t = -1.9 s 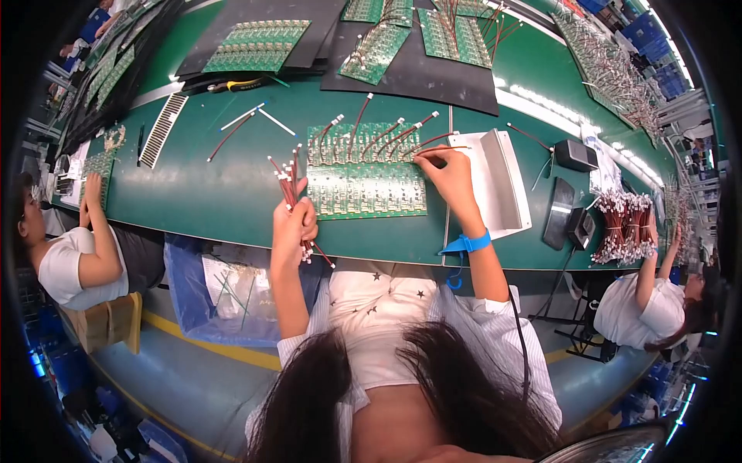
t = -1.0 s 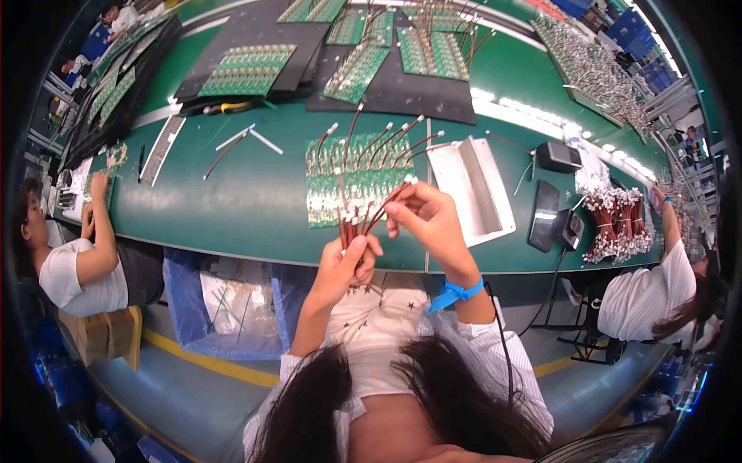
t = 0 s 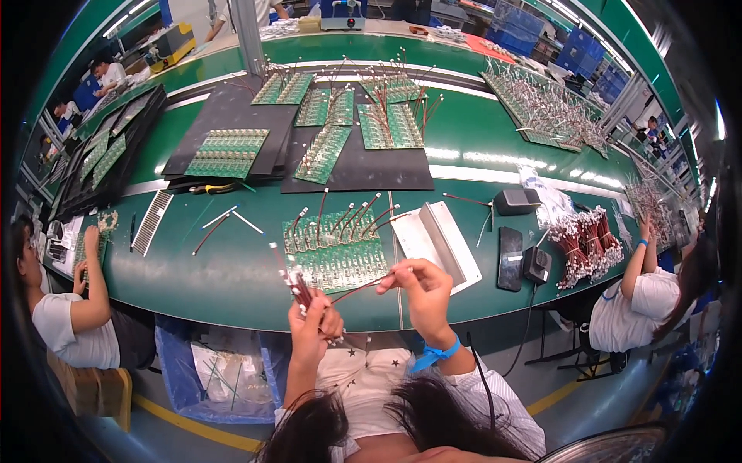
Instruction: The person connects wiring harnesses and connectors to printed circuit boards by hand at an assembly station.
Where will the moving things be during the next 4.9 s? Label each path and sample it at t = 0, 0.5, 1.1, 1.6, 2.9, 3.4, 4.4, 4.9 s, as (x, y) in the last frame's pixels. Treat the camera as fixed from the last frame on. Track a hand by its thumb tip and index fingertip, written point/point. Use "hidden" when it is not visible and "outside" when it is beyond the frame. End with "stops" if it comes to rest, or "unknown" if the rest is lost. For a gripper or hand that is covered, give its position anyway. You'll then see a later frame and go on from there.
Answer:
bundle of red and black wires: (308, 303) (287, 297) (296, 292) (288, 282) (272, 276) (282, 147) (256, 207) (276, 319)
red and black wire with white plugs: (354, 289) (362, 273) (343, 297) hidden (328, 303) (322, 290) (308, 256) (324, 257)
left hand: (317, 299)/(327, 304) (287, 287)/(302, 294) (290, 273)/(305, 283) (281, 257)/(300, 264) (281, 264)/(290, 272) (309, 156)/(310, 170) (275, 201)/(285, 218) (277, 304)/(287, 295)
right hand: (400, 269)/(394, 271) (419, 268)/(411, 267) (371, 314)/(370, 314) (514, 451)/(533, 426) (353, 319)/(351, 318) (368, 271)/(354, 266) (336, 299)/(332, 296) (310, 281)/(309, 278)

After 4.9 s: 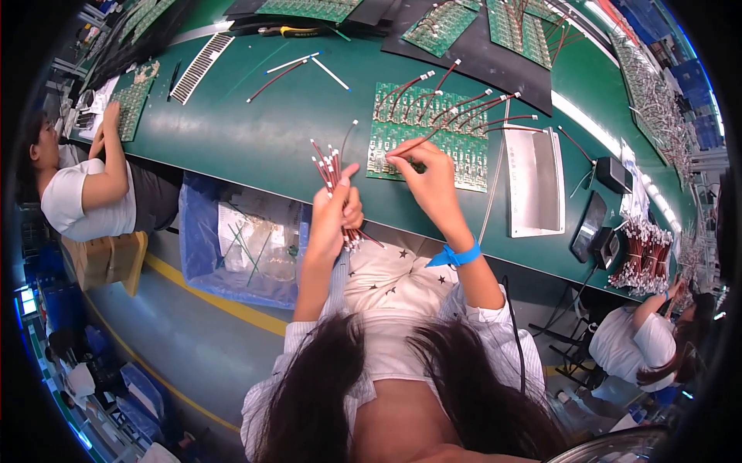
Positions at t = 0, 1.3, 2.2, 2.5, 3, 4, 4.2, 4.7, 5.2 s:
bundle of red and black wires: (337, 194) (355, 190) (363, 193) (372, 191) (359, 188) (353, 194) (354, 191) (358, 183) (322, 169)
red and black wire with white plugs: (423, 138) (380, 149) (386, 139) stops
red and black wire with white plugs: hidden hidden (450, 193) (448, 195) (425, 209) (423, 161) (413, 173) (389, 153) (365, 134)
left hand: (346, 177)/(358, 169) (366, 183)/(380, 173) (367, 186)/(394, 190) (386, 188)/(403, 193) (384, 185)/(385, 184) (363, 184)/(373, 170) unknown
right hand: (396, 161)/(395, 156) (389, 170)/(391, 165) (533, 193)/(503, 186) (517, 195)/(490, 188) (463, 221)/(458, 215) (408, 170)/(409, 166) (408, 172)/(406, 164) (407, 183)/(407, 173) (390, 174)/(394, 169)

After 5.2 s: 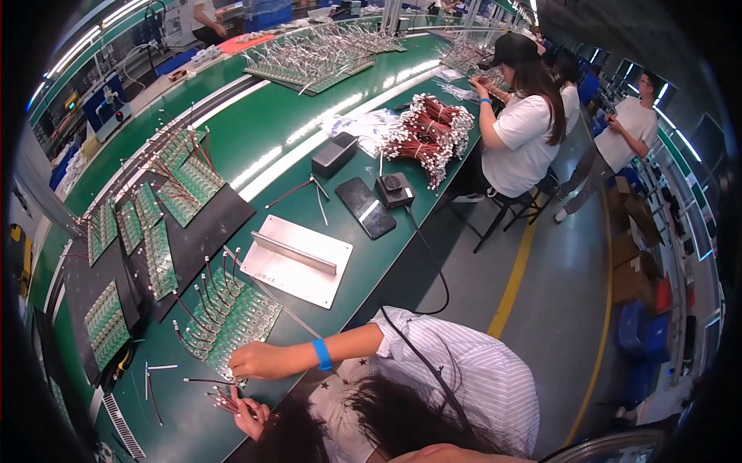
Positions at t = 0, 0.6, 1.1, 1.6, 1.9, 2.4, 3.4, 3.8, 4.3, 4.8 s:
bundle of red and black wires: (235, 407) (233, 406) (242, 429) (256, 407) (275, 408) (260, 426) (261, 403) (267, 390) (238, 413) (245, 401)
red and black wire with white plugs: (209, 381) (208, 380) (205, 376) (217, 378) (230, 369) (248, 358) (238, 360) stops
red and black wire with white plugs: hidden hidden hidden hidden hidden hidden (253, 396) (257, 371) (260, 392) (259, 389)
left hand: (233, 398)/(231, 384) (236, 400)/(231, 389) (234, 422)/(230, 407) (256, 410)/(266, 404) (284, 403)/(296, 405) (258, 416)/(270, 411) (264, 396)/(280, 391) (268, 384)/(286, 384) (227, 408)/(236, 399) (235, 392)/(232, 374)
right hand: (248, 376)/(245, 371) (248, 380)/(248, 375) (242, 376)/(239, 373) (257, 388)/(254, 386) (273, 383)/(267, 377) (258, 361)/(252, 356) (256, 370)/(259, 370) (260, 319)/(261, 325) (299, 343)/(296, 345) (305, 364)/(295, 363)

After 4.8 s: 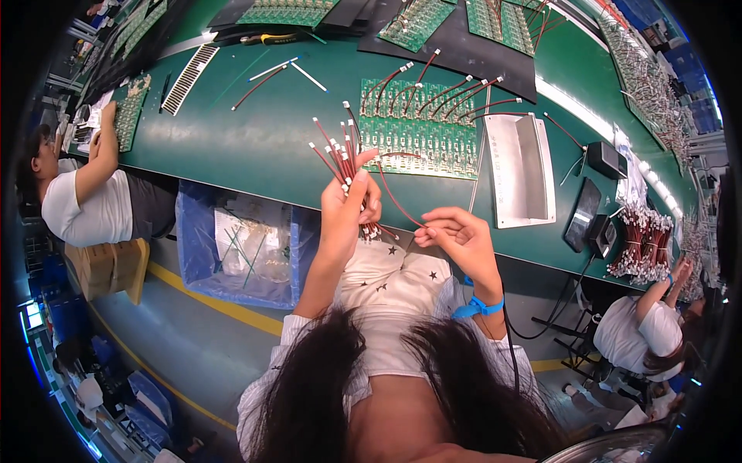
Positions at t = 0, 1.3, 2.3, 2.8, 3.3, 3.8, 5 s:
bundle of red and black wires: (352, 185) (341, 187) (354, 205) (329, 194) (343, 184) (359, 189) (290, 201)
red and black wire with white plugs: (394, 200) (415, 155) (411, 142) stops
red and black wire with white plugs: hidden hidden (415, 210) (392, 225) (435, 187) (391, 218) (421, 168)
left hand: (360, 170)/(375, 155) (351, 178)/(359, 164) (372, 204)/(389, 213) (345, 185)/(366, 198) (355, 178)/(380, 180) (374, 176)/(396, 180) (292, 176)/(312, 179)
right hand: (433, 229)/(428, 217) (398, 166)/(398, 163) (464, 202)/(450, 203) (440, 237)/(435, 236) (454, 228)/(448, 226) (413, 248)/(413, 246) (427, 176)/(432, 172)

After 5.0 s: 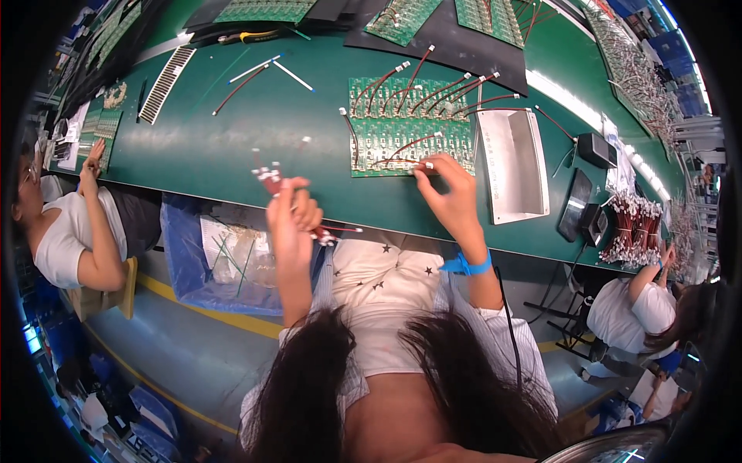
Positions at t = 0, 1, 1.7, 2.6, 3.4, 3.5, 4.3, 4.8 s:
bundle of red and black wires: (290, 206) (330, 191) (269, 192) (383, 145) (367, 194) (353, 196) (365, 174) (376, 182)
red and black wire with white plugs: (422, 168) (395, 135) hidden hidden (407, 128) stops
red and black wire with white plugs: hidden hidden hidden hidden (449, 201) (423, 200) (459, 214) (443, 190)
left hand: (290, 180)/(311, 182) (333, 169)/(350, 159) (255, 164)/(267, 135) (386, 133)/(419, 124) (382, 182)/(409, 198) (357, 175)/(390, 188) (379, 166)/(380, 199) (385, 174)/(407, 187)
right hand: (427, 176)/(433, 173) (412, 176)/(414, 169) (391, 203)/(393, 195) (434, 291)/(421, 284) (512, 197)/(502, 192) (485, 214)/(477, 209) (498, 227)/(484, 227) (478, 213)/(467, 208)

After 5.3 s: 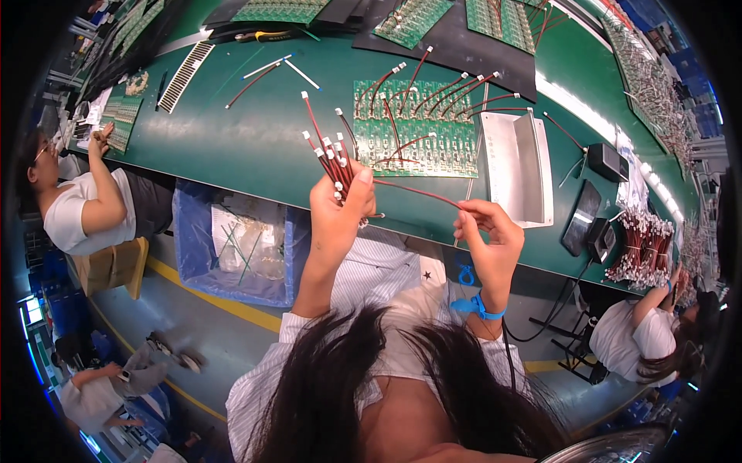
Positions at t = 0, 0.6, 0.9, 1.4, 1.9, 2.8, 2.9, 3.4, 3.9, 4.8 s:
bundle of red and black wires: (342, 182) (331, 176) (328, 179) (321, 146) (293, 165) (327, 174) (327, 170) (318, 174) (380, 202) (332, 181)
green circuit board panel: (414, 128) (414, 128) (414, 128) (414, 128) (414, 128) (414, 128) (414, 128) (414, 126) (383, 120) (383, 120)
red and black wire with white plugs: (417, 191) (407, 205) (392, 209) (372, 204) (359, 263) (443, 158) (424, 163) (412, 146) stops
left hand: (368, 172)/(368, 180) (354, 158)/(360, 175) (356, 160)/(353, 166) (348, 130)/(349, 155) (302, 145)/(334, 153) (330, 148)/(357, 168) (330, 147)/(356, 167) (326, 161)/(347, 168) (391, 213)/(398, 225) (337, 172)/(356, 177)
right hand: (464, 215)/(460, 206) (452, 230)/(443, 222) (428, 233)/(422, 229) (393, 243)/(399, 245) (401, 259)/(403, 256) (430, 171)/(430, 167) (427, 173)/(425, 169) (444, 177)/(462, 154) (445, 187)/(440, 173) (430, 212)/(419, 208)

